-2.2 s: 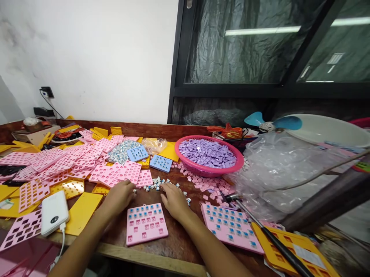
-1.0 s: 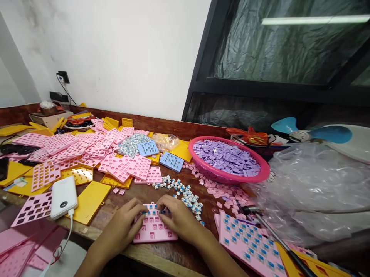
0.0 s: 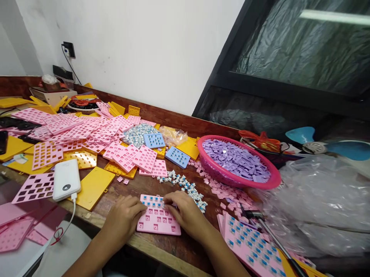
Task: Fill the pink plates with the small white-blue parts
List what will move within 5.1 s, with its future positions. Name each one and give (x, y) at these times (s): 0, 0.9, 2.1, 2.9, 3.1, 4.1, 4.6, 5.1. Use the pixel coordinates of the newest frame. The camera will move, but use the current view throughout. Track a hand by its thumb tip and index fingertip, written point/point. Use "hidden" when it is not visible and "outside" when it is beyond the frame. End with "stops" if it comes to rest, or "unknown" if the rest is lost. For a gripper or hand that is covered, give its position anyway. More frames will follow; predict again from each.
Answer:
left hand: (143, 209)/(148, 211) (146, 209)/(147, 213) (161, 184)/(164, 185) (156, 209)/(157, 211) (151, 215)/(152, 215) (153, 210)/(156, 212) (154, 210)/(153, 213) (155, 182)/(158, 182)
right hand: (166, 205)/(163, 204) (166, 208)/(163, 205) (184, 194)/(181, 194) (158, 217)/(166, 212) (155, 219)/(164, 212) (163, 214)/(162, 214) (176, 190)/(172, 185) (177, 189)/(174, 185)

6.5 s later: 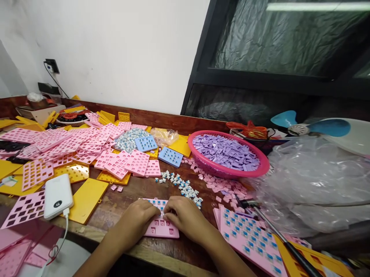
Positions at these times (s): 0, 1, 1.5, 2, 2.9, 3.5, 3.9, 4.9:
pink plate with square holes: (160, 219) (156, 222) (156, 222) (156, 222) (150, 220) (152, 220) (153, 217) (155, 224)
left hand: (156, 214)/(159, 218) (156, 183)/(160, 181) (158, 180)/(159, 179) (149, 206)/(150, 208) (140, 227)/(147, 228) (142, 223)/(148, 225) (139, 228)/(144, 227) (148, 201)/(153, 204)
right hand: (167, 216)/(165, 217) (170, 193)/(163, 179) (170, 191)/(167, 188) (171, 196)/(164, 193) (153, 229)/(151, 226) (155, 226)/(152, 226) (155, 229)/(155, 231) (184, 204)/(181, 205)

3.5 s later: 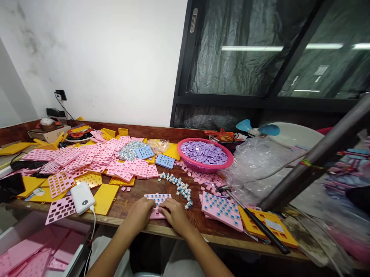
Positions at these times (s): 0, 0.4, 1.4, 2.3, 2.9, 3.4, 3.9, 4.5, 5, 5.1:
pink plate with square holes: (157, 206) (157, 205) (159, 207) (156, 207) (158, 208) (163, 210) (163, 212) (162, 208) stops
left hand: (150, 207)/(155, 208) (149, 210)/(152, 210) (154, 190)/(157, 193) (146, 216)/(149, 217) (147, 217)/(148, 216) (163, 202)/(164, 202) (186, 197)/(187, 198) (162, 217)/(162, 216) stops
right hand: (160, 207)/(158, 209) (160, 210)/(160, 212) (179, 193)/(176, 195) (163, 210)/(160, 209) (182, 212)/(175, 203) (190, 211)/(183, 207) (188, 212)/(181, 207) (182, 208)/(177, 205) (176, 207)/(171, 208) (176, 206)/(171, 208)

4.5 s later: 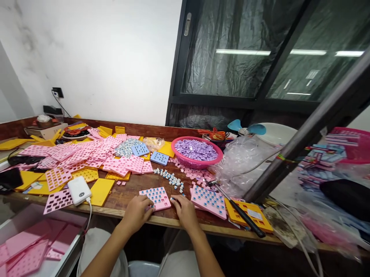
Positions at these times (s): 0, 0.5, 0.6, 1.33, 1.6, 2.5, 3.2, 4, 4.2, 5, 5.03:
left hand: (154, 206)/(154, 205) (153, 205)/(153, 206) (153, 206)/(153, 206) (154, 206)/(155, 207) (153, 207)/(154, 206) (158, 192)/(159, 188) (163, 178)/(166, 177) (169, 202)/(171, 203) (169, 203)/(170, 204) stops
right hand: (173, 199)/(168, 196) (167, 198)/(163, 199) (167, 198)/(163, 199) (167, 201)/(163, 199) (170, 183)/(167, 184) (170, 207)/(166, 207) (173, 208)/(170, 208) (173, 208)/(170, 204) (172, 209)/(169, 205) stops

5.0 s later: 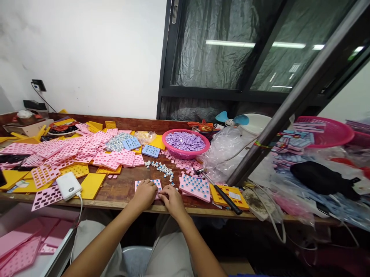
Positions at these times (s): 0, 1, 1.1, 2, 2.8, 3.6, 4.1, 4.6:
pink plate with square holes: (149, 189) (147, 190) (148, 190) (195, 183) (200, 181) stops
pink plate with square holes: (125, 158) (125, 158) (125, 158) (125, 158) (122, 158) (151, 190) (145, 182) (147, 177)
left hand: (157, 190)/(158, 192) (144, 200)/(140, 182) (145, 201)/(140, 180) (193, 196)/(190, 172) (129, 165)/(134, 162) (149, 167)/(151, 167) (144, 165)/(147, 165) (144, 166)/(147, 167)
right hand: (160, 194)/(158, 195) (159, 197)/(158, 190) (158, 197)/(159, 189) (197, 190)/(202, 182) (198, 191)/(200, 187) (166, 181)/(164, 182) (155, 179)/(150, 177) (149, 170)/(146, 169)

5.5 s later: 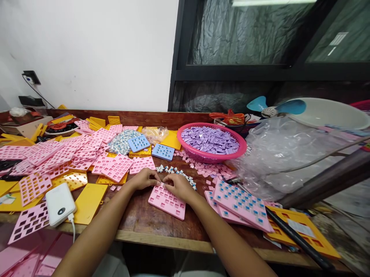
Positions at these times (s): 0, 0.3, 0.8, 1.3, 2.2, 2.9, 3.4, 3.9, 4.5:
left hand: (161, 184)/(161, 184) (160, 185)/(160, 185) (159, 174)/(162, 172) (162, 174)/(165, 172) (154, 190)/(158, 189) (156, 188)/(161, 187) (157, 190)/(161, 186) (154, 190)/(160, 187) (153, 189)/(157, 191)
right hand: (165, 185)/(162, 185) (165, 185)/(163, 187) (170, 176)/(168, 169) (171, 176)/(168, 174) (173, 185)/(166, 183) (170, 184)/(166, 184) (168, 183)/(166, 183) (167, 183)/(165, 183) (170, 175)/(168, 173)

